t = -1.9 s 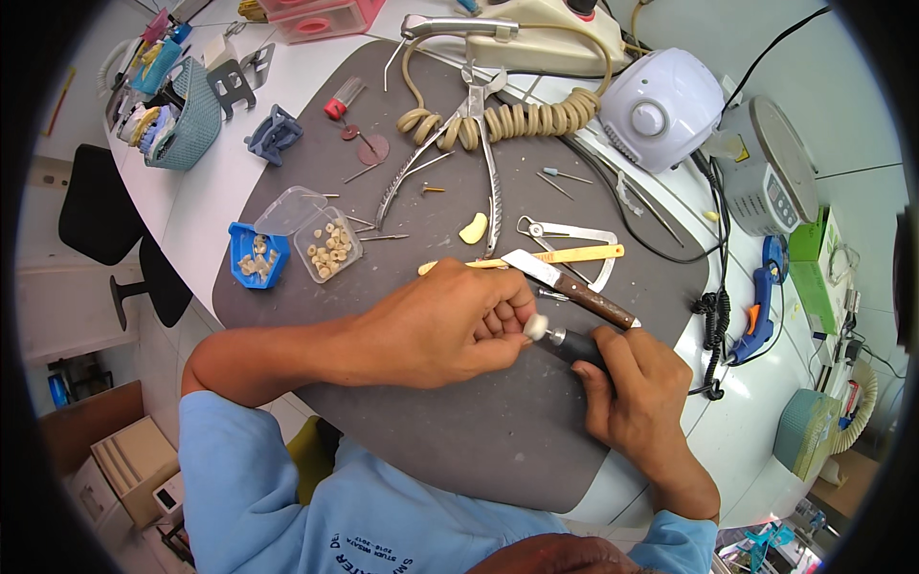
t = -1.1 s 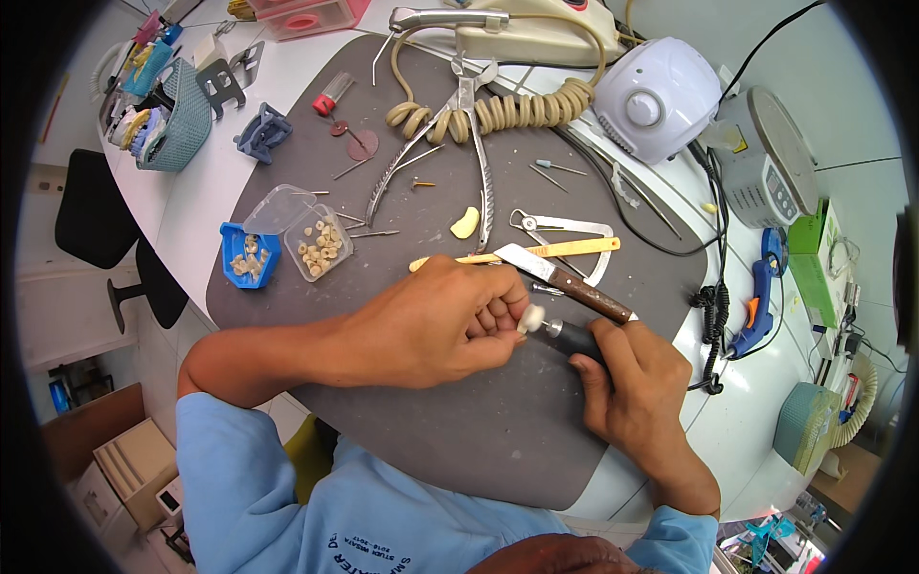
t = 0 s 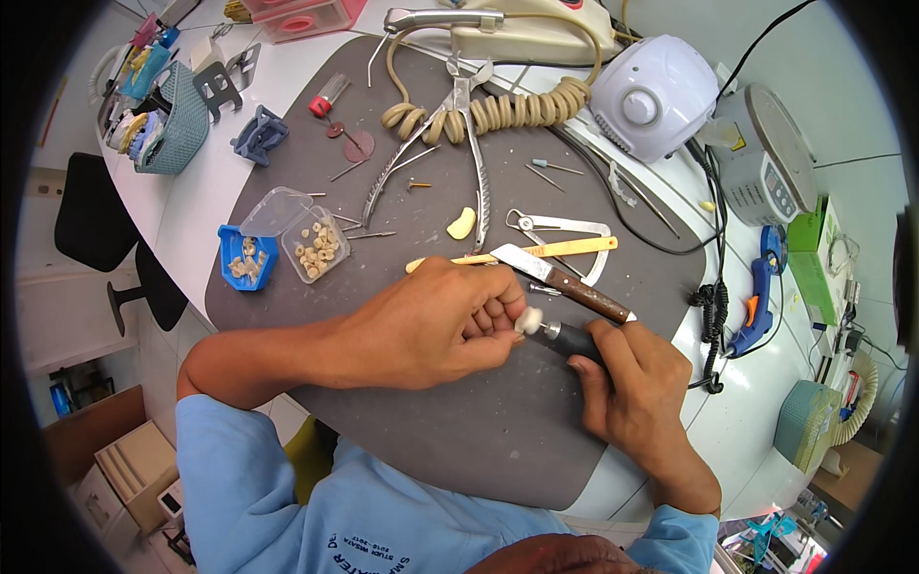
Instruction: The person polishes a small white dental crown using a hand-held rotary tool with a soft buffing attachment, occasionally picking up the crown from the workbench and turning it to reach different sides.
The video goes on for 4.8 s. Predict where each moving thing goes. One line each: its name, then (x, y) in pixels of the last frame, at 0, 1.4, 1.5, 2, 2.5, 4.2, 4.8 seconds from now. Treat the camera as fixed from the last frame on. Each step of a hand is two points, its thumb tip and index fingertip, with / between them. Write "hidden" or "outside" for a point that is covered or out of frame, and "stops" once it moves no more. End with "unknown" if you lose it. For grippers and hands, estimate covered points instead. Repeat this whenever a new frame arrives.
black rotary handpiece with white buffing wheel: (574, 340) (582, 308) (582, 310) (591, 322) (593, 325) stops
small white dental crown: (518, 327) (519, 305) (517, 303) (522, 301) (525, 303) (528, 311) (529, 310)
left hand: (508, 342)/(509, 322) (512, 319)/(512, 297) (511, 319)/(509, 298) (518, 315)/(522, 297) (520, 319)/(527, 299) stops
right hand: (568, 362)/(590, 337) (580, 333)/(604, 316) (579, 333)/(604, 318) (583, 342)/(611, 331) (583, 344)/(609, 337) (584, 351)/(608, 347) (585, 349)/(609, 348)

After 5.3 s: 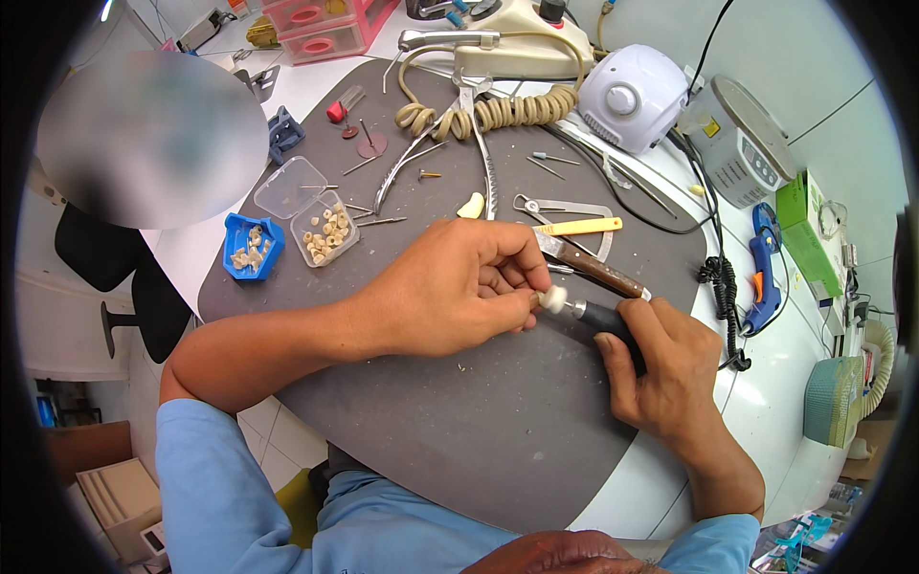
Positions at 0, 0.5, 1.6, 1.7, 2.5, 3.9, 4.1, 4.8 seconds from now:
left hand: (529, 302)/(536, 295) (529, 304)/(533, 296) (528, 302)/(533, 295) (529, 303)/(534, 295) (529, 305)/(542, 297) (527, 325)/(535, 304) (525, 325)/(534, 303) (532, 313)/(538, 300)

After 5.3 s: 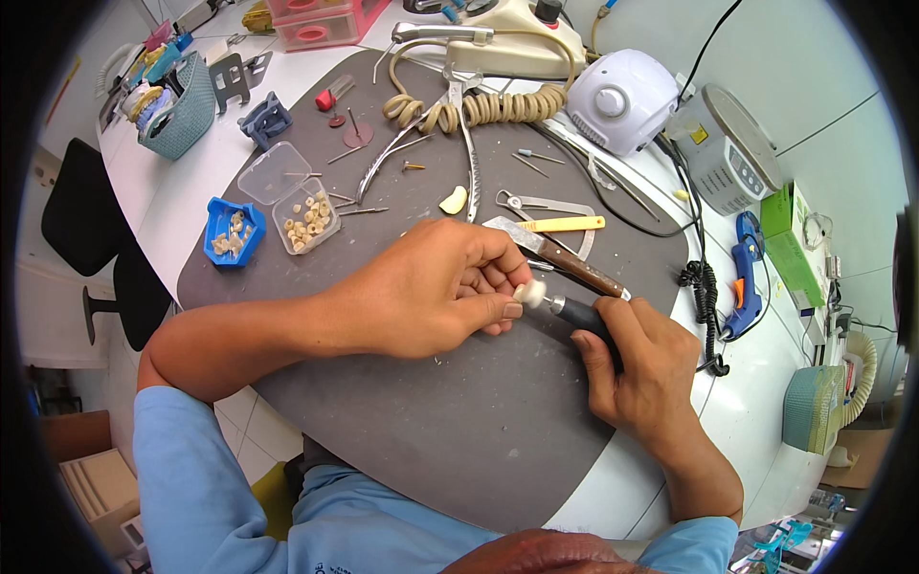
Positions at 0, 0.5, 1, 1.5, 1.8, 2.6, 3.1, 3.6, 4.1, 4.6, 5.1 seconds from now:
right hand: (575, 337)/(599, 321) (571, 338)/(595, 319) (568, 340)/(592, 317) (569, 335)/(593, 316) (571, 335)/(595, 315) (561, 340)/(588, 300) (580, 339)/(584, 285) (580, 339)/(583, 287) stops

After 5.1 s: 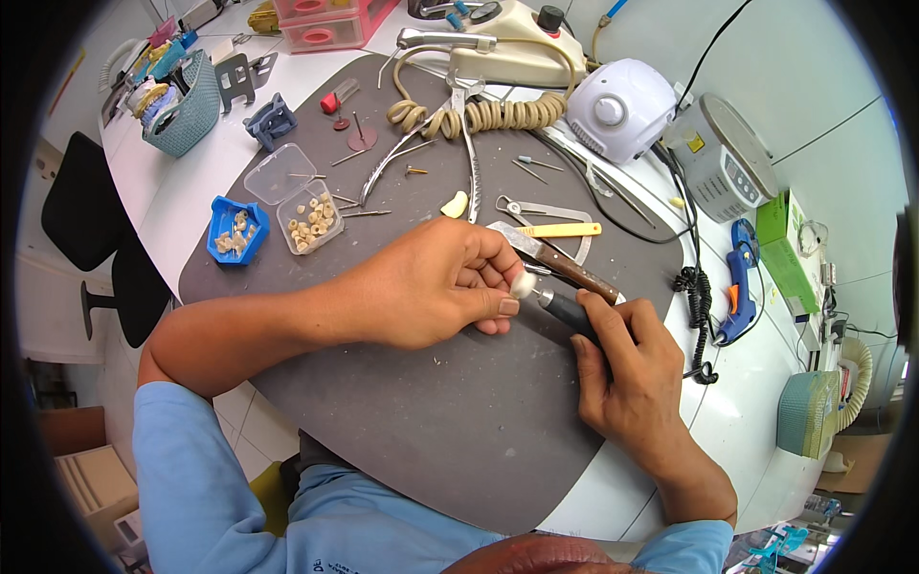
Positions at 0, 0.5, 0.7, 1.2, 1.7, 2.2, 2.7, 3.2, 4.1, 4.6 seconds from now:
black rotary handpiece with white buffing wheel: (569, 311) (569, 311) (570, 312) (568, 312) (567, 316) (567, 317) (569, 310) (587, 310) (598, 301) (588, 302)
small white dental crown: (514, 294) (514, 294) (515, 293) (514, 295) (511, 300) (511, 301) (515, 296) (521, 293) (523, 278) (522, 277)
left hand: (515, 304)/(516, 295) (515, 304)/(516, 295) (515, 304)/(514, 295) (514, 305)/(515, 297) (510, 307)/(515, 298) (512, 308)/(513, 300) (510, 307)/(513, 297) (515, 312)/(526, 294) (526, 287)/(530, 276) (521, 287)/(529, 271)
right hand: (578, 344)/(582, 298) (579, 344)/(584, 298) (579, 344)/(584, 299) (579, 344)/(583, 299) (579, 345)/(581, 298) (579, 342)/(580, 296) (579, 342)/(581, 295) (590, 340)/(595, 296) (598, 324)/(605, 293) (591, 327)/(599, 293)

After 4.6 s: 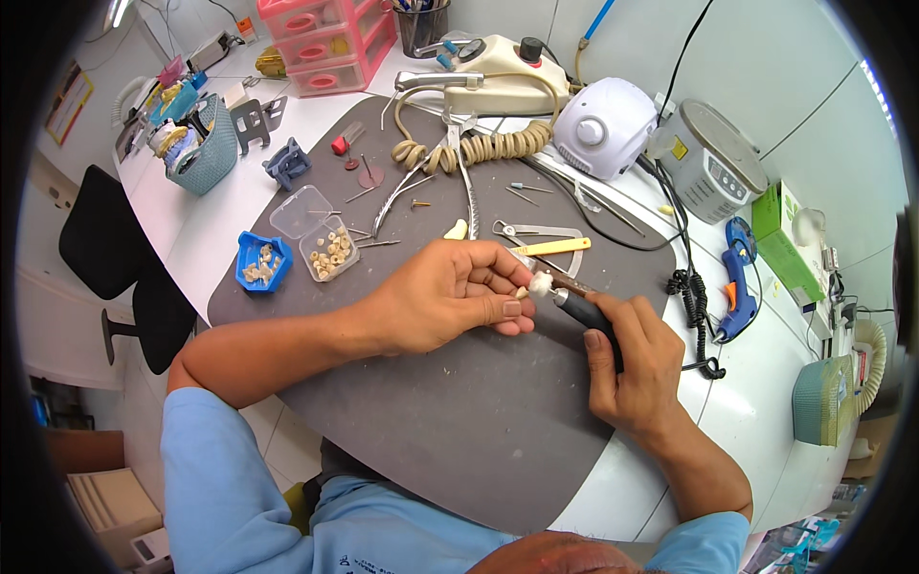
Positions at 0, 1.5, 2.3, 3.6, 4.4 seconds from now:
black rotary handpiece with white buffing wheel: (584, 311) (568, 322) (570, 306) (605, 305) (594, 320)
small white dental crown: (521, 293) (518, 315) (548, 443) (535, 285) (526, 303)
left hand: (519, 301)/(528, 287) (515, 318)/(518, 305) (516, 307)/(520, 267) (511, 297)/(531, 275) (515, 320)/(525, 296)
right hand: (589, 335)/(594, 301) (581, 341)/(580, 304) (584, 332)/(584, 287) (603, 326)/(607, 286) (594, 338)/(596, 308)

